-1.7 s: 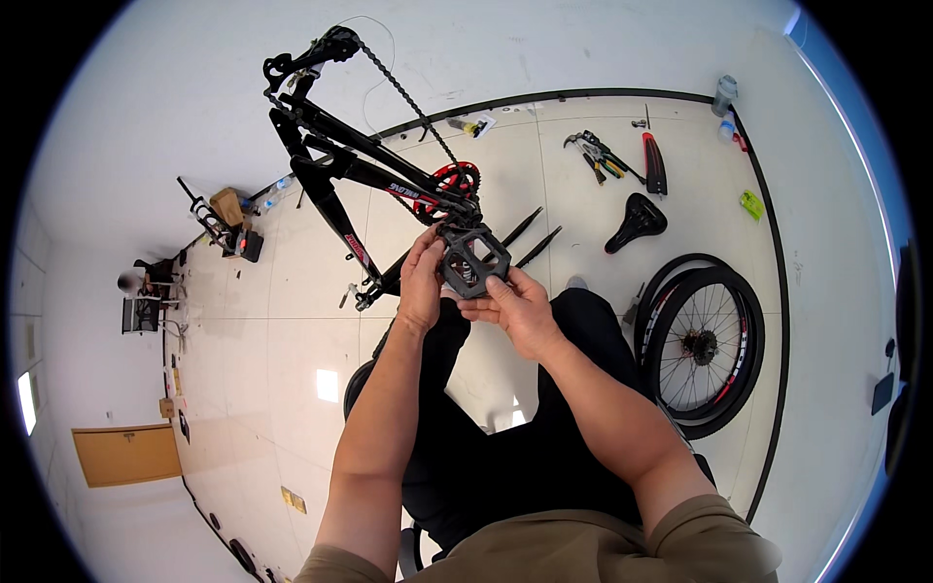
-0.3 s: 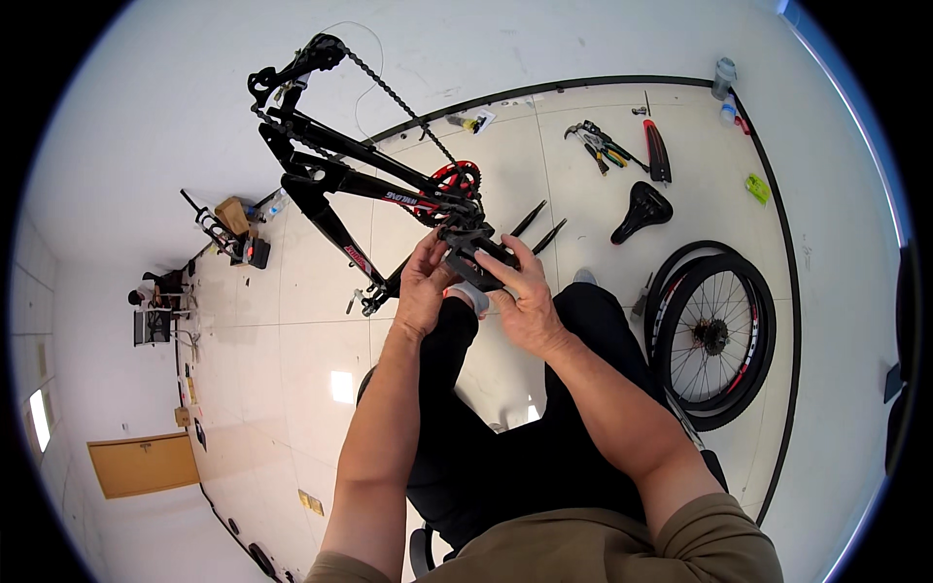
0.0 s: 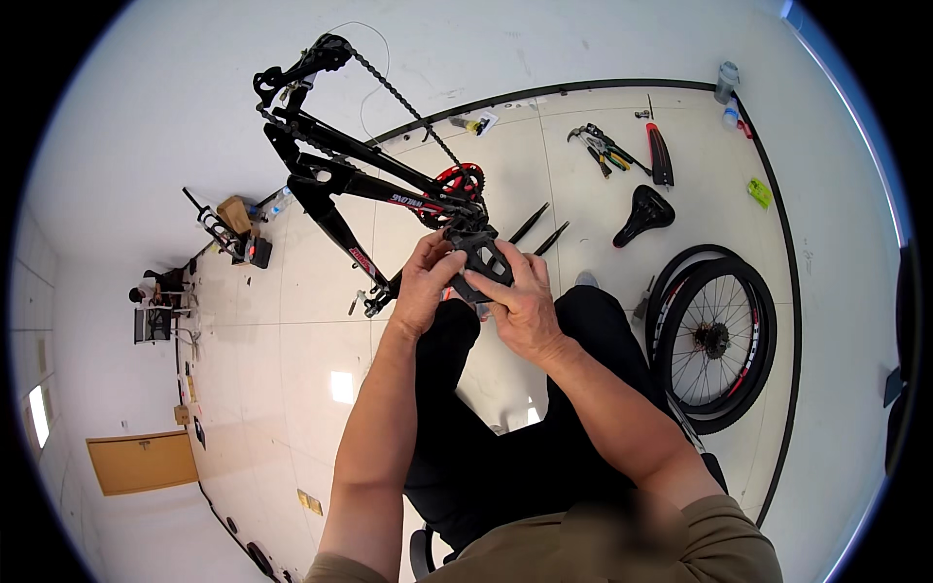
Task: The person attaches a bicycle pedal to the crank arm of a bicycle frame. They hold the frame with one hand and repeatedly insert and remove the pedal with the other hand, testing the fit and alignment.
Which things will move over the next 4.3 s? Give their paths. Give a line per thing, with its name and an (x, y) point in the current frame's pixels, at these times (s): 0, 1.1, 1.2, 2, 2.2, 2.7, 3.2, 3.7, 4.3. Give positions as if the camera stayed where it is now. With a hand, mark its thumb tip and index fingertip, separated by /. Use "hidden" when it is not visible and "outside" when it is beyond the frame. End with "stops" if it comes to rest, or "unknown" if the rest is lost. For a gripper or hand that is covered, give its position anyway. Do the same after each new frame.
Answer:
black bicycle pedal: (480, 267) (481, 271) (482, 270) (492, 260) (490, 265) (496, 264) (497, 260) (495, 262) (528, 252)
black bicycle frame with red chainring: (395, 194) (394, 193) (397, 193) (417, 178) (420, 173) (419, 175) (416, 176) (411, 177) (388, 202)
left hand: (457, 251)/(454, 231) (465, 245)/(454, 234) (464, 244)/(455, 235) (447, 231)/(465, 231) (450, 229)/(468, 227) (477, 244)/(465, 230) (474, 243)/(462, 232) (473, 252)/(460, 229) (360, 203)/(284, 190)
right hand: (493, 298)/(469, 277) (504, 287)/(491, 266) (504, 287)/(491, 264) (505, 286)/(493, 260) (509, 294)/(493, 264) (524, 292)/(491, 277) (518, 278)/(518, 264) (509, 281)/(501, 270) (539, 267)/(535, 255)

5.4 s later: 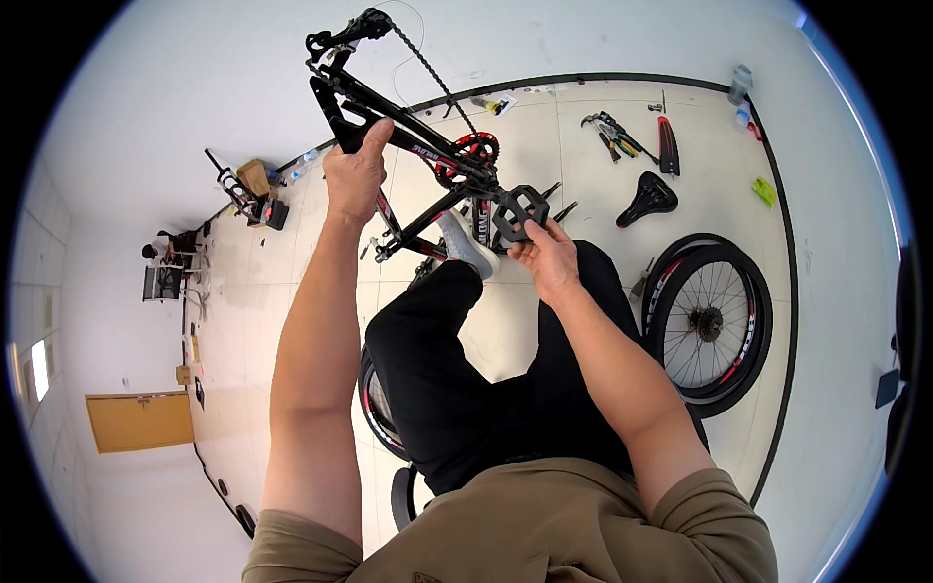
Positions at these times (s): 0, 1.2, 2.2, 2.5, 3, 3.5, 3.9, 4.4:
black bicycle pedal: (520, 214) (551, 219) (550, 205) (556, 205) (556, 208) (557, 212) (556, 211) (550, 244)
black bicycle frame with red chainring: (415, 147) (410, 161) (434, 182) (411, 180) (416, 179) stops
left hand: (387, 123)/(369, 154) (388, 127)/(386, 155) (415, 157)/(396, 181) (393, 157)/(376, 181) (404, 150)/(394, 172) (408, 147)/(389, 176) (403, 151)/(391, 173) (415, 147)/(403, 167)
right hand: (530, 222)/(525, 221) (563, 230)/(558, 219) (560, 215)/(555, 203) (566, 213)/(561, 201) (567, 208)/(560, 203) (569, 211)/(561, 207) (570, 210)/(564, 208) (563, 241)/(551, 236)

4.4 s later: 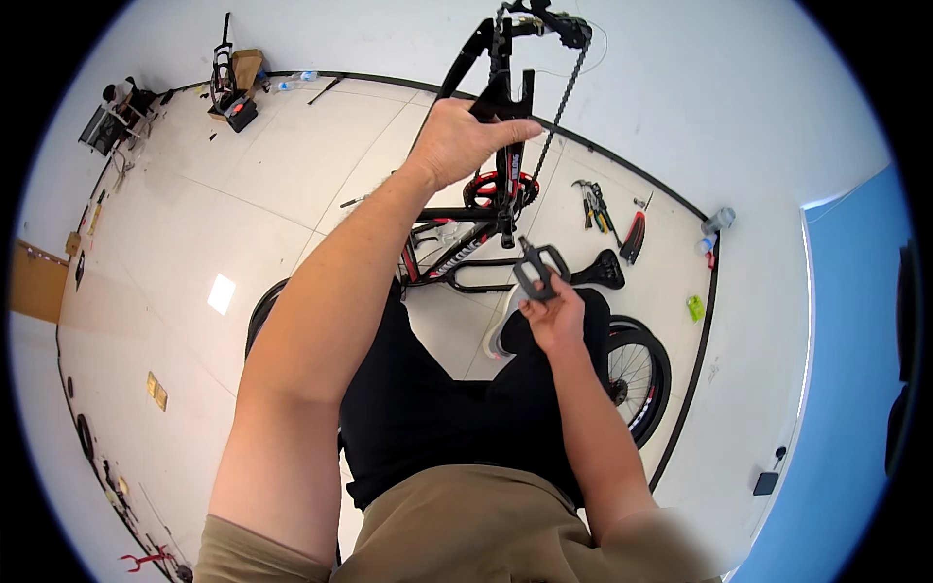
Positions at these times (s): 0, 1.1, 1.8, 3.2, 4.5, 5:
black bicycle pedal: (541, 273) (527, 276) (532, 282) (512, 288) (496, 294) (499, 293)
black bicycle frame with red chainring: (507, 160) (503, 157) (501, 166) (495, 175) (473, 199) (475, 198)
left hand: (544, 134)/(507, 140) (452, 187)/(442, 183) (437, 208)/(428, 198) (421, 224)/(419, 192) (487, 245)/(492, 243) (488, 247)/(491, 246)
right hand: (555, 276)/(543, 267) (541, 286)/(534, 272) (544, 286)/(538, 277) (509, 298)/(508, 282) (494, 304)/(492, 290) (493, 304)/(491, 298)

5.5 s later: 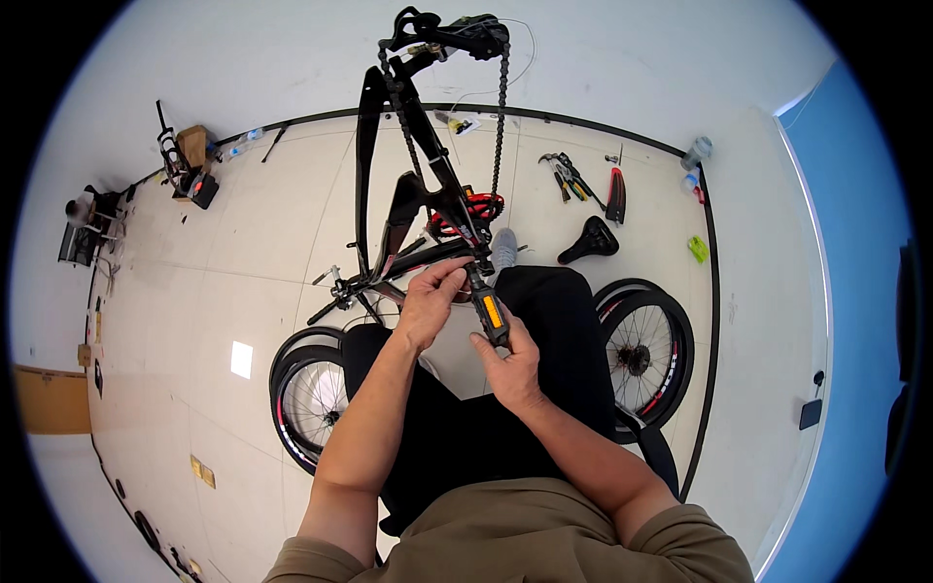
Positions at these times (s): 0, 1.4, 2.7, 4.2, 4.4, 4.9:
left hand: (463, 272)/(472, 260) (451, 264)/(471, 253) (478, 285)/(471, 257) (469, 276)/(467, 253) (467, 267)/(465, 254) (465, 266)/(465, 253)
right hand: (482, 333)/(493, 305) (502, 327)/(495, 306) (500, 330)/(488, 321) (496, 321)/(484, 315) stops

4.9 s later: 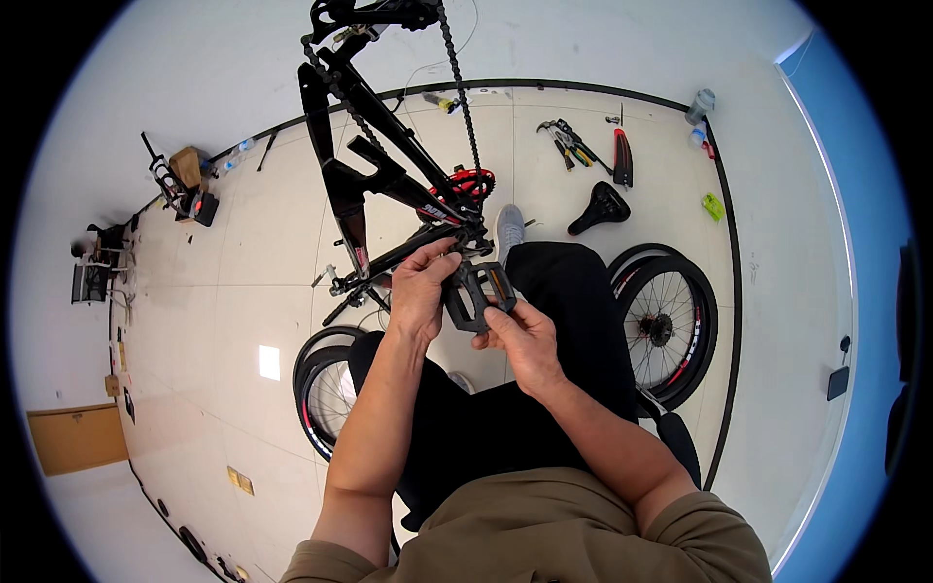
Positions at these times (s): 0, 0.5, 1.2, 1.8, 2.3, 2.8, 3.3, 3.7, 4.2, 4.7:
right hand: (493, 312)/(483, 304) (486, 316)/(482, 311) (506, 303)/(485, 300) (498, 305)/(485, 301) (510, 301)/(486, 302) (502, 305)/(486, 299) (495, 308)/(485, 302) (490, 311)/(483, 308) (482, 323)/(484, 315) (505, 301)/(482, 300)

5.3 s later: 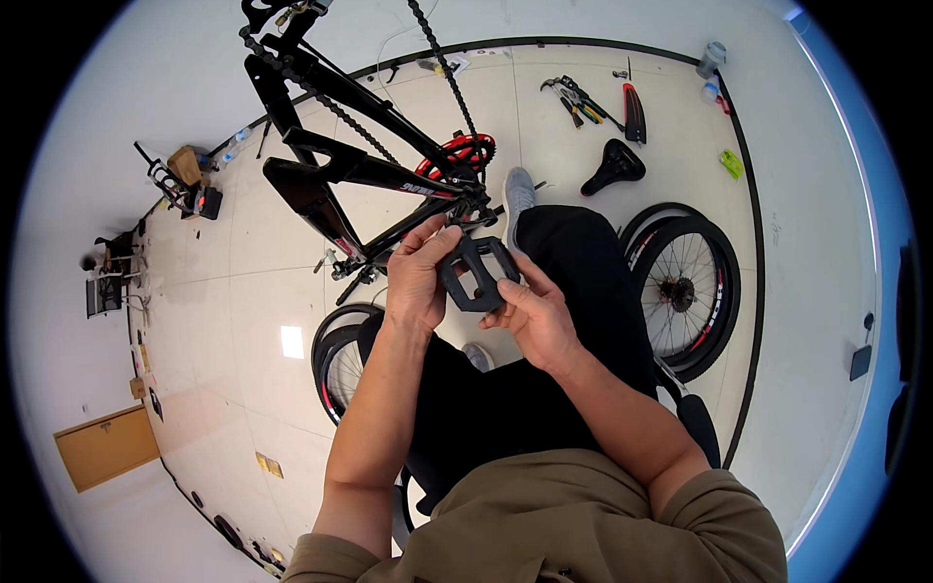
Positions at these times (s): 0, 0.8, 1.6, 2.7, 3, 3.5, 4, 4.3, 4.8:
right hand: (505, 281)/(496, 254) (483, 300)/(496, 250) (503, 282)/(486, 270) (479, 317)/(472, 265) (493, 288)/(513, 244) (485, 294)/(480, 278) (477, 305)/(483, 262) (485, 299)/(494, 249) (491, 289)/(486, 262)

